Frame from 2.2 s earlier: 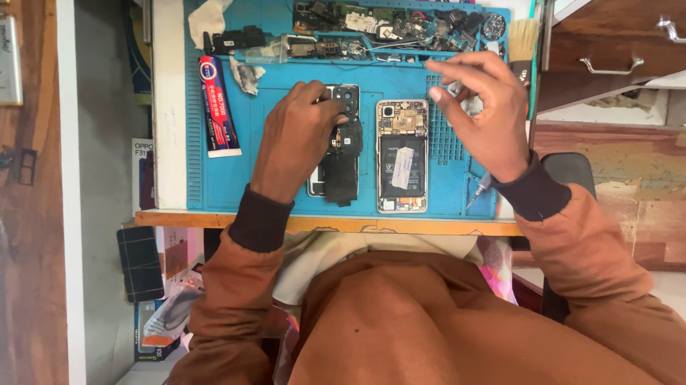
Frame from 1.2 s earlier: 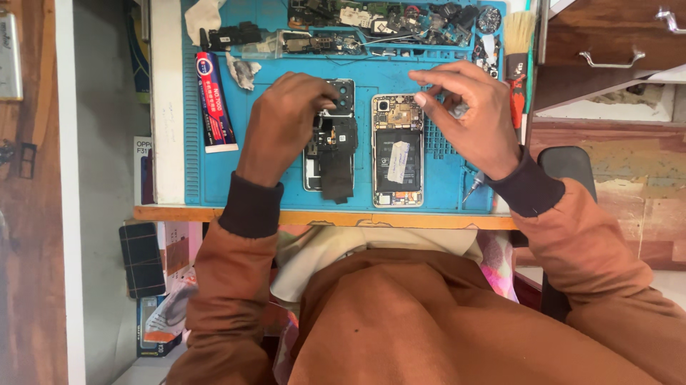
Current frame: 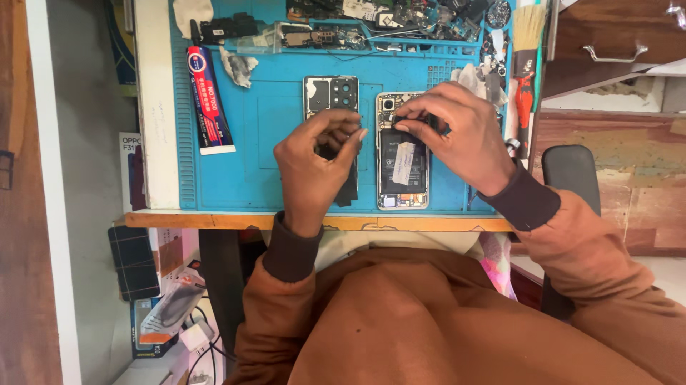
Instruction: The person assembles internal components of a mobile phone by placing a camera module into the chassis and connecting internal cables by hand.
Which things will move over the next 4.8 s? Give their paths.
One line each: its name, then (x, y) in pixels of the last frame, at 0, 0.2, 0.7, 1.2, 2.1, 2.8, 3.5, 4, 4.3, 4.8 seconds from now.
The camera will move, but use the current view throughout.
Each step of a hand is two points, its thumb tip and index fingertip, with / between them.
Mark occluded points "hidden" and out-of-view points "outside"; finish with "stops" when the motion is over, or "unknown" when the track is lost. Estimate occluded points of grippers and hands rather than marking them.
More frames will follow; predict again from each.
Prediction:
black motherboard cover with flap: (347, 182) (347, 182) (347, 182) (347, 182) (347, 182) (347, 182) (347, 182) (347, 182) (347, 182) (337, 153)
left hand: (363, 130)/(357, 113) (364, 131)/(360, 118) (371, 137)/(378, 112) (363, 137)/(379, 117) (356, 139)/(372, 115) (363, 146)/(363, 135) (356, 145)/(368, 117) (351, 137)/(369, 113) (327, 115)/(321, 87) (341, 158)/(333, 117)
right hand: (401, 128)/(401, 112) (397, 126)/(397, 109) (396, 124)/(395, 109) (400, 124)/(398, 109) (416, 135)/(396, 118) (419, 129)/(399, 118) (414, 144)/(402, 127) (407, 121)/(399, 112) (414, 132)/(396, 120) (449, 66)/(445, 58)

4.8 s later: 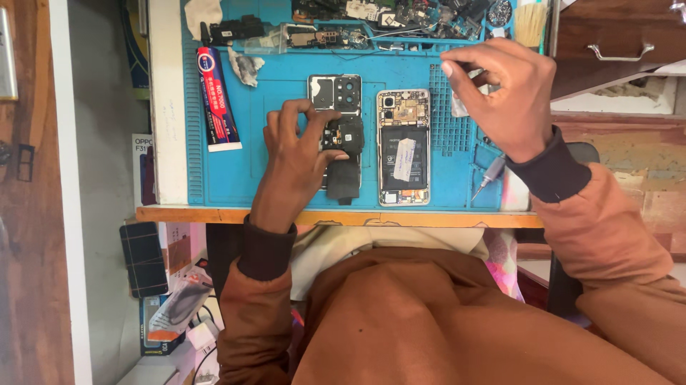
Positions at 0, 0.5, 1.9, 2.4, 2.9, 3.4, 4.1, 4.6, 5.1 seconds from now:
black motherboard cover with flap: (343, 150) (340, 175) (400, 117) (441, 71) (357, 175) (360, 175) (354, 170) stops
left hand: (347, 155)/(339, 115) (317, 162)/(323, 159) (340, 142)/(341, 123) (352, 182)/(352, 176) (327, 157)/(324, 148) (353, 139)/(353, 133) (385, 93)/(384, 87) (398, 94)/(411, 77) (363, 63)/(362, 53)
right hand: (453, 64)/(449, 56) (449, 69)/(446, 62) (412, 104)/(407, 87) (458, 57)/(455, 45) (372, 181)/(360, 152) (373, 168)/(377, 149) (427, 100)/(423, 85) (421, 104)/(410, 77) (405, 96)/(402, 75)

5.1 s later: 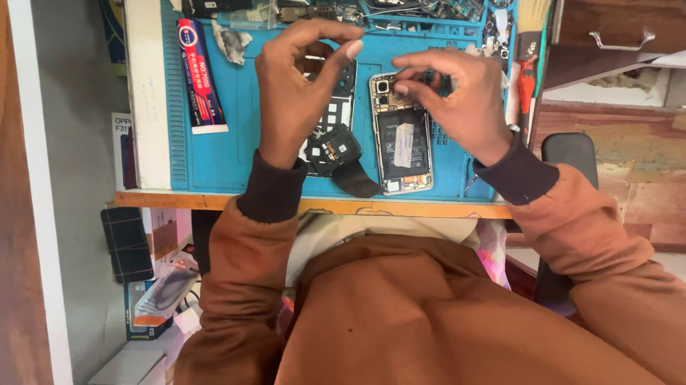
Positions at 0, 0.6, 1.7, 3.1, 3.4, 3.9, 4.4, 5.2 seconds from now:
tiny camera module with gold connector: hidden hidden hidden hidden hidden hidden (486, 49) (426, 112)
left hand: (355, 44)/(354, 33) (359, 48)/(356, 40) (380, 117)/(378, 69) (384, 116)/(384, 75) (381, 114)/(382, 73) (384, 110)/(386, 77) (387, 109)/(388, 96) (417, 120)/(419, 98)
right hand: (399, 82)/(397, 59) (400, 92)/(398, 82) (401, 91)/(399, 80) (495, 24)/(493, 13) (496, 29)/(499, 15) (502, 33)/(502, 24) (484, 32)/(481, 31) (441, 116)/(425, 109)

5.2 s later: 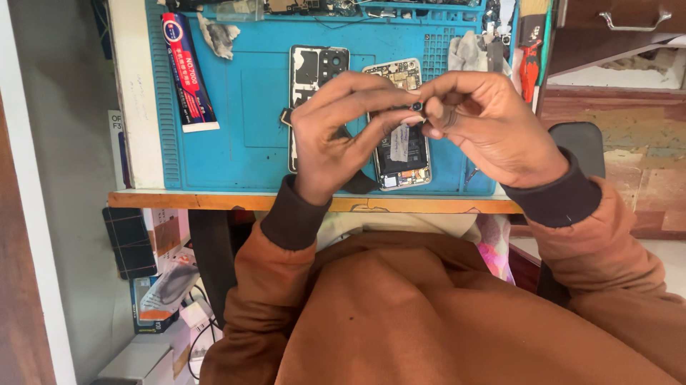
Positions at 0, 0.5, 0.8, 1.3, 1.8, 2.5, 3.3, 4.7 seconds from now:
tiny camera module with gold connector: (417, 106) (412, 115) (413, 118) (408, 117) (398, 110) (402, 102) (402, 104) (399, 111)
left hand: (407, 114)/(408, 92) (404, 126)/(403, 103) (403, 128)/(404, 105) (405, 128)/(403, 106) (390, 116)/(390, 99) (391, 109)/(391, 89) (395, 111)/(393, 90) (389, 119)/(388, 107)
right hand: (433, 109)/(418, 103) (424, 119)/(404, 115) (427, 118)/(401, 121) (424, 118)/(399, 121) (413, 121)/(398, 114) (426, 107)/(410, 98) (422, 105)/(407, 103) (413, 123)/(408, 102)

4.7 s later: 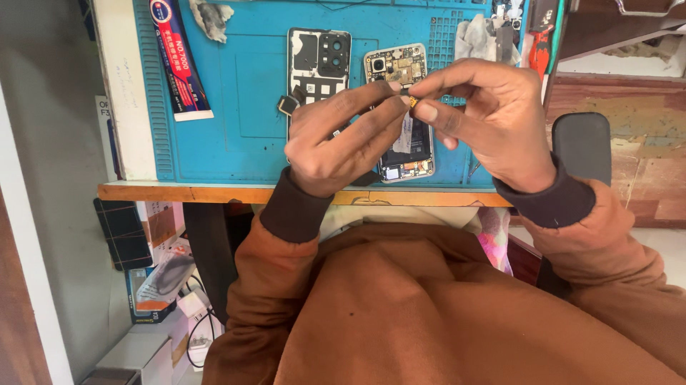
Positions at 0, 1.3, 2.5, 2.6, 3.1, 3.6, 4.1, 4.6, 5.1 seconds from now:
tiny camera module with gold connector: (409, 98) (421, 108) (417, 100) (419, 103) (413, 111) (414, 113) (423, 53) stops
left hand: (399, 107)/(400, 94) (410, 115)/(413, 87) (402, 109)/(408, 91) (403, 109)/(410, 91) (401, 104)/(399, 71) (404, 113)/(407, 83) (399, 100)/(403, 78) (402, 109)/(406, 86) (401, 111)/(405, 89)
right hand: (424, 111)/(420, 89) (429, 115)/(427, 94) (432, 111)/(428, 91) (433, 108)/(429, 87) (421, 114)/(422, 94) (418, 114)/(421, 96) (433, 56)/(436, 42) (429, 63)/(426, 35) (429, 55)/(424, 36)

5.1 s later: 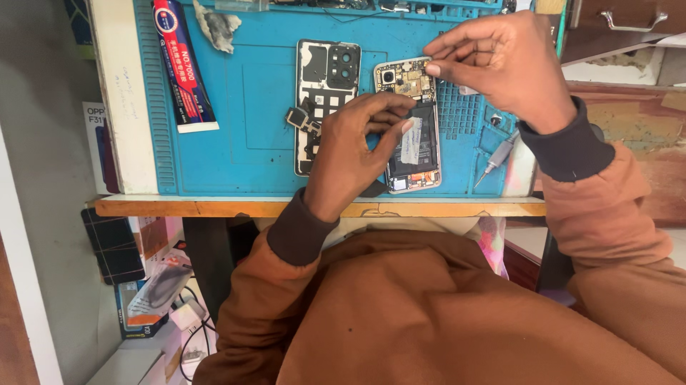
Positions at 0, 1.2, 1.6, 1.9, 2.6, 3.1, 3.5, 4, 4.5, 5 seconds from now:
open phone chassis with battery: (413, 126) (413, 126) (413, 126) (413, 126) (413, 126) (413, 126) (413, 126) (413, 126) (412, 124) (429, 140)
tiny camera module with gold connector: (428, 63) (430, 61) (428, 64) (427, 65) (428, 63) (427, 64) (431, 62) (442, 65) (453, 69) (478, 92)
left hand: (406, 123)/(410, 101) (406, 125)/(411, 101) (408, 126)/(412, 102) (408, 127)/(412, 103) (407, 128)/(412, 102) (408, 127)/(413, 103) (408, 128)/(413, 104) (407, 126)/(412, 100) (428, 132)/(395, 55) (444, 154)/(422, 88)
right hand: (432, 67)/(428, 48) (436, 62)/(433, 44) (436, 65)/(440, 58) (432, 66)/(439, 61) (439, 62)/(444, 56) (438, 65)/(443, 60) (440, 64)/(443, 54) (434, 62)/(440, 58) (463, 69)/(460, 60) (490, 98)/(488, 83)

